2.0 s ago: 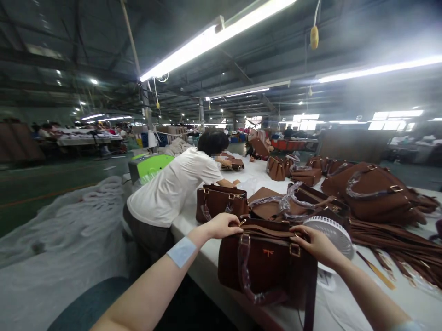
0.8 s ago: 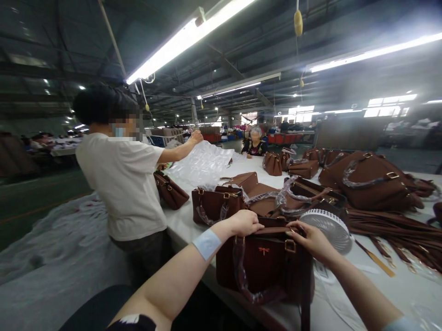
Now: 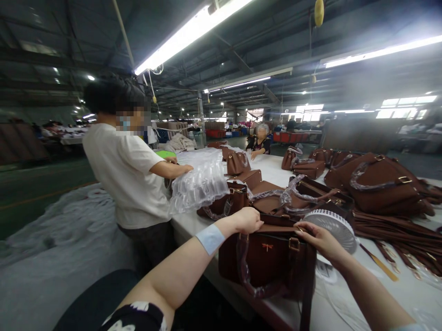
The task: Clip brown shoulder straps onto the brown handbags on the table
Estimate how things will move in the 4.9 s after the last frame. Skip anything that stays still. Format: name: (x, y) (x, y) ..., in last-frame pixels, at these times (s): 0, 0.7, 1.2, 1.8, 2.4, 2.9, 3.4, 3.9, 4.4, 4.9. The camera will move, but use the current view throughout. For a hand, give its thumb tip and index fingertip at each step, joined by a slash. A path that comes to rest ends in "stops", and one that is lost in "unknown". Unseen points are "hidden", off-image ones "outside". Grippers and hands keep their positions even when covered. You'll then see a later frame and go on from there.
brown handbag with gold dragonfly emblem: (266, 258) (269, 259) (268, 259) (266, 260) (265, 259) (265, 257) (263, 259) (259, 265) stops
brown shoulder strap: (310, 265) (311, 263) (310, 261) (308, 266) (307, 268) (308, 269) (304, 275) (298, 293) (293, 297) hidden
left hand: (263, 224)/(255, 230) (245, 226)/(245, 226) (230, 207)/(231, 212) (240, 224)/(231, 224) (233, 218)/(230, 215) (225, 224)/(224, 222) (223, 224)/(223, 215) (219, 224)/(218, 218) (216, 232)/(219, 235) (220, 222)/(220, 231)
right hand: (296, 231)/(292, 228) (297, 232)/(295, 228) (297, 232)/(295, 228) (294, 233)/(294, 228) (292, 231)/(291, 226) (293, 232)/(293, 228) (250, 211)/(248, 209) (221, 226)/(222, 226) stops

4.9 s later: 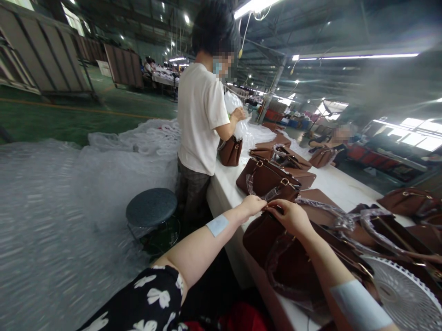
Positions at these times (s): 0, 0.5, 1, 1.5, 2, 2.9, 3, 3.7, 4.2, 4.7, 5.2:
brown handbag with gold dragonfly emblem: (300, 265) (300, 265) (301, 265) (301, 265) (308, 262) (311, 266) (308, 266) stops
brown shoulder strap: hidden hidden hidden (331, 328) (357, 314) (365, 321) (362, 315) (355, 314) stops
left hand: (267, 203)/(265, 211) (266, 208)/(262, 217) (267, 209)/(266, 210) (266, 209)/(265, 212) (270, 207)/(271, 206) (277, 212)/(279, 209) (274, 212)/(277, 208) (270, 211)/(277, 213) (271, 211)/(277, 213) (271, 211)/(276, 211) (275, 215)/(275, 218)
right hand: (269, 208)/(267, 208) (270, 205)/(267, 207) (271, 205)/(269, 208) (270, 207)/(268, 212) (353, 220)/(351, 225) (308, 211)/(299, 214) (304, 204)/(295, 208) (293, 200)/(288, 205) (285, 205)/(281, 208) (281, 208)/(276, 211) (281, 211)/(273, 212)

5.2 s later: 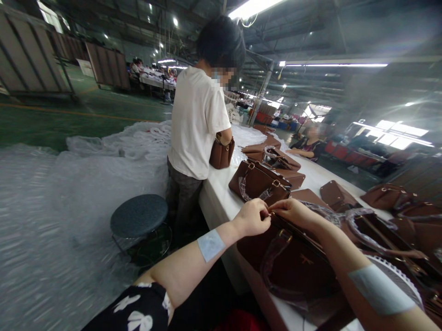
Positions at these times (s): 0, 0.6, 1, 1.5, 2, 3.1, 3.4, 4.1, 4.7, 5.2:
brown handbag with gold dragonfly emblem: (298, 268) (296, 266) (296, 265) (296, 264) (296, 263) (297, 265) (297, 265) (301, 262) (305, 263) (307, 266)
brown shoulder strap: (347, 314) hidden hidden hidden hidden (341, 315) (340, 316) (327, 330) outside outside
left hand: (268, 218)/(268, 221) (265, 210)/(264, 204) (261, 211)/(264, 209) (259, 213)/(262, 211) (260, 213)/(259, 215) (273, 216)/(272, 217) (273, 217)/(273, 218) (275, 216)/(274, 219) (270, 212)/(269, 208) (283, 232)/(283, 211)
right hand: (274, 213)/(266, 215) (271, 201)/(272, 207) (264, 210)/(259, 210) (264, 211)/(265, 218) (262, 210)/(263, 216) (273, 218)/(270, 224) (271, 220)/(273, 229) (270, 220)/(267, 226) (316, 231)/(312, 221) (383, 312)/(377, 314)

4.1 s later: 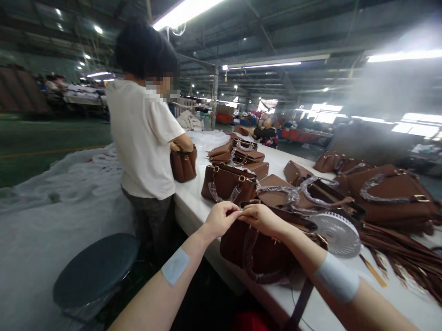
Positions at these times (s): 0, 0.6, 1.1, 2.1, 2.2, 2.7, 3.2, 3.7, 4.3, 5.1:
brown shoulder strap: (305, 294) (311, 295) (311, 293) (322, 316) (322, 319) outside outside (239, 327) outside (261, 303)
left hand: (242, 212)/(241, 216) (235, 211)/(235, 207) (252, 225)/(247, 205) (245, 223)/(239, 216) (245, 224)/(239, 217) (315, 323)/(323, 297) (153, 263)/(150, 251) (217, 302)/(213, 296) outside/(255, 318) (264, 319)/(258, 328)
right hand: (237, 219)/(238, 225) (275, 214)/(271, 206) (336, 258)/(333, 261) (324, 254)/(318, 256) (324, 260)/(319, 261) outside outside outside outside (268, 313)/(262, 311)

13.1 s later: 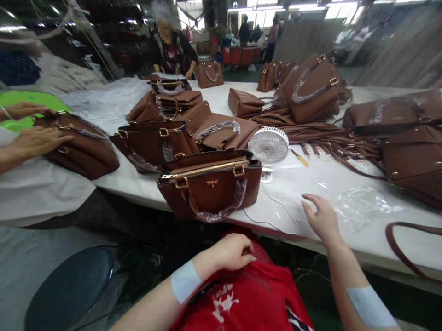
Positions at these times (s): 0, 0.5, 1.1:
left hand: (254, 259)/(252, 257) (276, 209)/(275, 205) (284, 202)/(280, 201)
right hand: (304, 202)/(302, 196) (293, 198)/(290, 193) (294, 197)/(290, 192)

